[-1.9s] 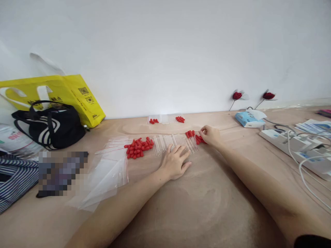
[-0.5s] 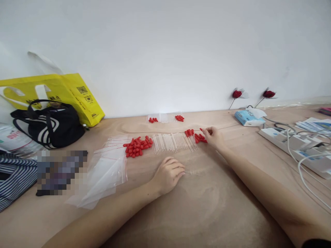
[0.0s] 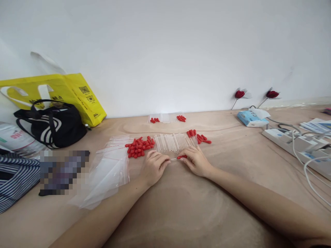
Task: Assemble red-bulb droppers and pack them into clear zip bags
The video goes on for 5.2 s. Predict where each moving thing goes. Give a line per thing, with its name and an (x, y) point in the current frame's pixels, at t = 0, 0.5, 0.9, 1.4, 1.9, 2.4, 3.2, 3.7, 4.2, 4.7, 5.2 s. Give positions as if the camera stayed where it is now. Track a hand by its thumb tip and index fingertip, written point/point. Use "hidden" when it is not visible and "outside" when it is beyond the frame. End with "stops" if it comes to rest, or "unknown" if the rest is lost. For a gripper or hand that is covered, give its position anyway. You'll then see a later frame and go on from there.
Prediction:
red rubber bulb: (182, 157) (179, 161) (178, 163) (179, 163) (182, 160) (187, 142) (185, 135) stops
clear glass dropper tube: (171, 160) (170, 162) (170, 163) (169, 164) (170, 161) (178, 153) (188, 143) hidden hidden hidden hidden
left hand: (169, 161)/(170, 162) (170, 162)/(172, 163) (171, 163)/(174, 165) (171, 163)/(174, 166) (169, 161)/(171, 163) (174, 167)/(175, 160) (193, 153)/(192, 149) (195, 149)/(193, 147) (193, 144)/(189, 142) (193, 141)/(188, 140) (194, 140)/(188, 139)
right hand: (181, 159)/(179, 159) (178, 163)/(176, 163) (177, 164)/(176, 164) (175, 166)/(173, 165) (177, 162)/(178, 163) (185, 142)/(183, 137) (186, 131)/(186, 128) (206, 135)/(207, 136) (202, 135)/(206, 142) (203, 134)/(205, 140) (204, 135)/(205, 139)

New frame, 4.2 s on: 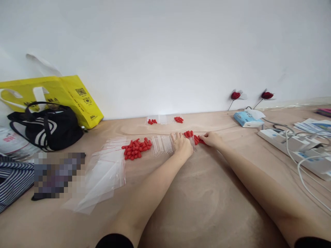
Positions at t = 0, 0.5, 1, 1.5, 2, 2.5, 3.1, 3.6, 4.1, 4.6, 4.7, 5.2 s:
red rubber bulb: (202, 138) (202, 139) (201, 140) (182, 156) (179, 164) (178, 164) (179, 165) (179, 167) (178, 167) (178, 167) (178, 163) (194, 127)
clear glass dropper tube: hidden hidden hidden (168, 162) (171, 165) (170, 166) (170, 167) (170, 167) (170, 169) (170, 169) (170, 168) (190, 139)
left hand: (190, 146)/(187, 143) (190, 142)/(186, 141) (192, 141)/(185, 140) (161, 164)/(161, 168) (169, 167)/(170, 166) (168, 165)/(170, 166) (168, 166)/(170, 168) (168, 167)/(171, 169) (169, 169)/(171, 170) (170, 168)/(172, 170) (170, 167)/(171, 169) (169, 168)/(170, 159)
right hand: (199, 137)/(203, 143) (200, 135)/(202, 141) (201, 136)/(202, 140) (184, 158)/(181, 154) (179, 165)/(178, 163) (179, 165)/(178, 165) (179, 167)/(177, 168) (177, 170)/(177, 169) (177, 171)/(177, 171) (175, 171)/(175, 170) (175, 169)/(175, 166) (190, 128)/(192, 126)

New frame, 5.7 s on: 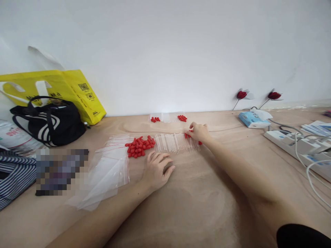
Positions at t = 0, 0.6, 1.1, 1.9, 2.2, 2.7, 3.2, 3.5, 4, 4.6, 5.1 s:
red rubber bulb: (209, 142) (208, 141) (210, 140) (182, 164) (180, 163) (180, 165) (181, 165) (181, 166) (182, 165) (198, 126) (192, 130)
clear glass dropper tube: hidden hidden hidden (172, 164) (172, 163) (173, 165) (173, 167) (172, 167) (171, 167) (199, 140) (193, 141)
left hand: (173, 166)/(173, 163) (180, 134)/(173, 135) (178, 130)/(175, 132) (169, 164)/(173, 164) (168, 164)/(174, 164) (169, 165)/(175, 165) (169, 167)/(176, 166) (171, 168)/(175, 167) (172, 167)/(171, 169) (172, 167)/(173, 164) (173, 158)/(172, 155)
right hand: (187, 131)/(190, 129) (204, 140)/(209, 141) (205, 143)/(207, 143) (180, 167)/(178, 164) (180, 165)/(177, 164) (178, 167)/(176, 167) (177, 168)/(177, 168) (177, 169)/(175, 169) (176, 170)/(175, 168) (196, 125)/(195, 125) (196, 129)/(198, 128)

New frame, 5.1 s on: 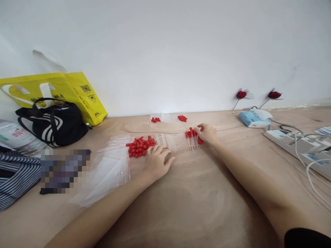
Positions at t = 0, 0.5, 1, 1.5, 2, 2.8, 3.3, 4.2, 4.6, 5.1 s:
red rubber bulb: (202, 137) (203, 138) (202, 137) (201, 134) (179, 159) (179, 160) (179, 162) (180, 159) (179, 161) (185, 147)
left hand: (173, 157)/(172, 155) (177, 139)/(171, 134) (175, 140)/(169, 140) (174, 138)/(170, 139) (168, 161)/(168, 163) (168, 161)/(171, 163) (170, 163)/(171, 164) (171, 162)/(172, 162) (170, 161)/(171, 165) (173, 164)/(176, 157)
right hand: (196, 129)/(198, 128) (198, 134)/(203, 138) (200, 132)/(202, 137) (198, 130)/(199, 135) (178, 162)/(177, 160) (178, 162)/(176, 163) (177, 164)/(176, 164) (178, 162)/(177, 160) (176, 164)/(176, 163) (182, 149)/(182, 144)

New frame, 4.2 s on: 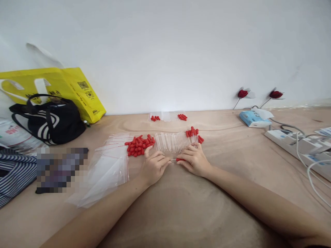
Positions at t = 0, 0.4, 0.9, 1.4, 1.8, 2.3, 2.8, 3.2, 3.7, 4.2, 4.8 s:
red rubber bulb: (180, 159) (179, 161) (185, 147) (198, 130) stops
clear glass dropper tube: (171, 161) (170, 161) (174, 155) (197, 141) (196, 142) (196, 142) (196, 142) hidden hidden hidden hidden
red rubber bulb: hidden hidden hidden hidden (201, 140) (201, 139) (202, 132) (180, 153) (177, 159) (176, 157) (178, 160)
left hand: (170, 161)/(172, 162) (170, 161)/(170, 164) (172, 164)/(176, 156) (171, 161)/(173, 161) (167, 156)/(167, 155) (174, 140)/(171, 140) (174, 138)/(171, 139) (167, 157)/(165, 160) (165, 160)/(168, 159) (164, 158)/(167, 160) (167, 161)/(170, 162)
right hand: (178, 162)/(177, 159) (176, 164)/(176, 162) (182, 148)/(182, 143) (195, 127)/(196, 126) (201, 132)/(204, 135) (200, 138)/(205, 144) (203, 134)/(205, 138) (181, 156)/(178, 153) (177, 161)/(175, 158) (178, 158)/(174, 156) (176, 162)/(176, 163)

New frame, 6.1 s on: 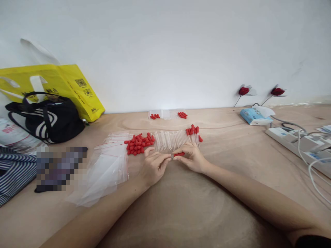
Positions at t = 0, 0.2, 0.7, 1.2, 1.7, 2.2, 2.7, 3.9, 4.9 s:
red rubber bulb: (179, 154) (183, 145) (201, 130) stops
clear glass dropper tube: (170, 158) (175, 155) (203, 140) stops
red rubber bulb: (201, 138) (201, 138) (201, 138) (202, 140) (202, 139) (180, 161) (178, 163) (183, 157) (184, 159)
clear glass dropper tube: hidden hidden hidden hidden hidden hidden (166, 138) (172, 159) (174, 160)
left hand: (170, 158)/(172, 159) (173, 162)/(176, 156) (171, 160)/(172, 159) (168, 157)/(168, 155) (166, 139)/(162, 138) (166, 137)/(161, 135) (164, 136)/(162, 137) (170, 159)/(172, 161) (172, 160)/(174, 162)
right hand: (174, 159)/(173, 157) (178, 147)/(178, 140) (199, 130)/(201, 129) (203, 139)/(203, 139) (203, 140)/(203, 141) (187, 164)/(184, 162) (177, 166)/(182, 164) (181, 159)/(180, 158) (180, 162)/(180, 163)

